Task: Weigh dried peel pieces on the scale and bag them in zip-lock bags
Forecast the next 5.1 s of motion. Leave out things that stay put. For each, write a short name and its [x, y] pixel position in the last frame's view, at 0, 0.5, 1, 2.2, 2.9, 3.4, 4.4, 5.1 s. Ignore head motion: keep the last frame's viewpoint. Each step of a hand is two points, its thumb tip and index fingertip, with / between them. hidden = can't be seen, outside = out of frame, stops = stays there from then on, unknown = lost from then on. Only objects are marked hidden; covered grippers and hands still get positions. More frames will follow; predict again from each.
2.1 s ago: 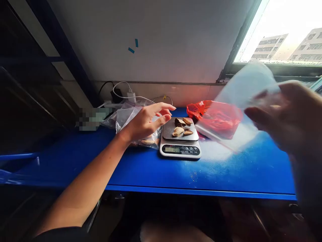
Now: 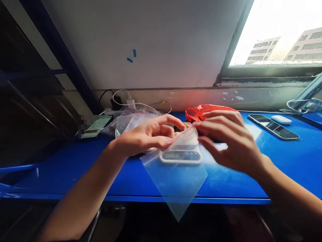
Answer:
clear zip-lock bag: [176, 171] [137, 120] [140, 121] [141, 117] stops
left hand: [170, 143]/[181, 129] [128, 108]/[133, 104] [132, 109]/[136, 106] [133, 107]/[140, 106] [135, 107]/[142, 108] stops

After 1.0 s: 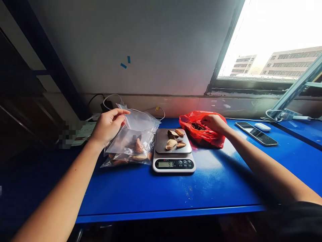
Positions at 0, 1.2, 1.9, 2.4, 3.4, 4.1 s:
left hand: [125, 117]/[130, 113] [126, 115]/[133, 114] [129, 115]/[136, 116] stops
right hand: [203, 122]/[202, 124] [181, 132]/[180, 136] [192, 140]/[189, 143] [190, 140]/[188, 144] [215, 121]/[216, 121] [218, 119]/[214, 117]

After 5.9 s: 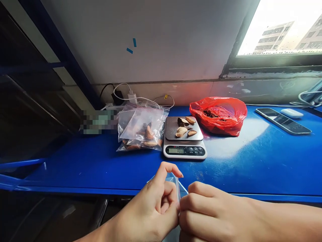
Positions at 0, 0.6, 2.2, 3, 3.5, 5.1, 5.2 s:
clear zip-lock bag: [174, 195] [177, 189] [152, 167] [145, 149] [142, 143] [159, 137] [159, 137]
dried peel pieces: [186, 127] [186, 127] [186, 127] [183, 127] [180, 125] [160, 147] [159, 147]
left hand: [196, 206]/[184, 185] [184, 202]/[188, 180] [160, 240]/[195, 203] [148, 179]/[152, 114] [154, 151]/[162, 118] [165, 124]/[153, 103] [166, 125]/[154, 104]
right hand: outside/[180, 241] [197, 241]/[186, 239] outside/[154, 228] [196, 133]/[178, 130] [177, 136]/[172, 132] [183, 124]/[177, 121] [184, 123]/[179, 122]

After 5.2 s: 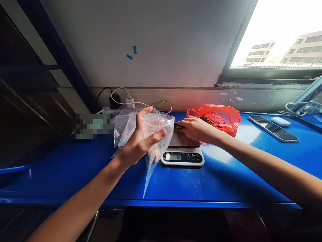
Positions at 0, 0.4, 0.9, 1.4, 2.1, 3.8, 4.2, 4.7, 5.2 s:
red plastic bag: [215, 120] [215, 120] [215, 120] [215, 120] [215, 120] [215, 120] [215, 120] [215, 120] [222, 125]
clear zip-lock bag: [157, 143] [157, 146] [158, 149] [158, 150] [156, 152] [142, 113] [137, 121] [137, 124] [137, 120]
dried peel pieces: [157, 154] [156, 157] [157, 159] [156, 160] [161, 163] [147, 129] [134, 127] stops
left hand: [164, 131]/[153, 110] [168, 133]/[155, 112] [170, 134]/[157, 114] [171, 136]/[159, 116] [177, 147]/[150, 111] [120, 90]/[108, 76] [130, 103]/[128, 98] [142, 120]/[142, 113] unknown
right hand: [182, 129]/[177, 128] [184, 127]/[180, 126] [188, 120]/[183, 116] [185, 124]/[179, 123] [165, 139]/[169, 141] [218, 114]/[215, 116] [215, 117]/[215, 121] [211, 131]/[210, 125] [237, 135]/[231, 138]

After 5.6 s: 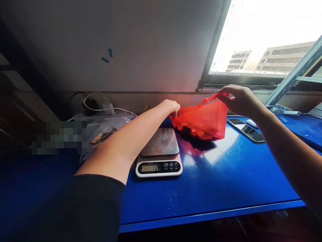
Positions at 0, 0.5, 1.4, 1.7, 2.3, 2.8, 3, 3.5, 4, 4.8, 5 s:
red plastic bag: [201, 120] [200, 108] [198, 118] [199, 121] [197, 125] [196, 122] [195, 125] stops
clear zip-lock bag: [106, 131] [106, 131] [106, 131] [106, 131] [110, 134] [110, 136] [111, 136] [112, 139] [134, 163] [152, 179] [152, 182]
left hand: [178, 120]/[178, 115] [177, 93]/[176, 96] [184, 110]/[192, 97] [178, 111]/[177, 102] [112, 117]/[114, 114] [117, 120]/[116, 119] [116, 123]/[114, 116] [126, 135]/[128, 123] [135, 149]/[156, 146] [154, 171]/[169, 170] [161, 172]/[170, 168]
right hand: [219, 96]/[215, 98] [235, 86]/[226, 92] [196, 132]/[196, 129] [195, 132]/[198, 126] [196, 139]/[191, 139] [181, 125]/[180, 117] [177, 139]/[179, 132] [174, 142]/[172, 138] [166, 149]/[165, 155] [161, 172]/[169, 178] [161, 175]/[168, 181]

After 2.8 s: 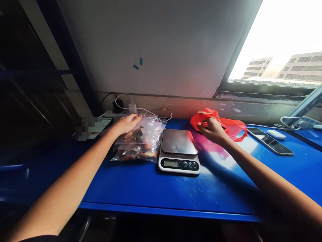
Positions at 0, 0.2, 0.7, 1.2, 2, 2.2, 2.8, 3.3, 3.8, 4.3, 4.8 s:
clear zip-lock bag: [137, 131] [138, 131] [142, 133] [170, 152] [179, 169] [180, 172] [178, 173] [185, 166] [181, 178] [170, 200] [169, 191]
dried peel pieces: [133, 136] [133, 136] hidden hidden hidden hidden [171, 174] [172, 173] [168, 183] [153, 215] [160, 209]
left hand: [142, 118]/[139, 117] [141, 121]/[138, 114] [150, 131]/[151, 121] [164, 143]/[183, 141] [181, 163]/[194, 164] [187, 165]/[195, 162] [185, 165]/[188, 166] [187, 161]/[187, 163] [188, 166]/[189, 169] [184, 162]/[184, 167] [183, 149]/[179, 150]
right hand: [200, 127]/[199, 120] [197, 139]/[197, 133] [195, 142]/[192, 138] [192, 145]/[188, 151] [185, 166]/[191, 173] [185, 168]/[190, 175] [186, 163]/[188, 171] [191, 161]/[197, 168] [192, 166]/[198, 172] [190, 167]/[195, 173] [188, 174]/[185, 164]

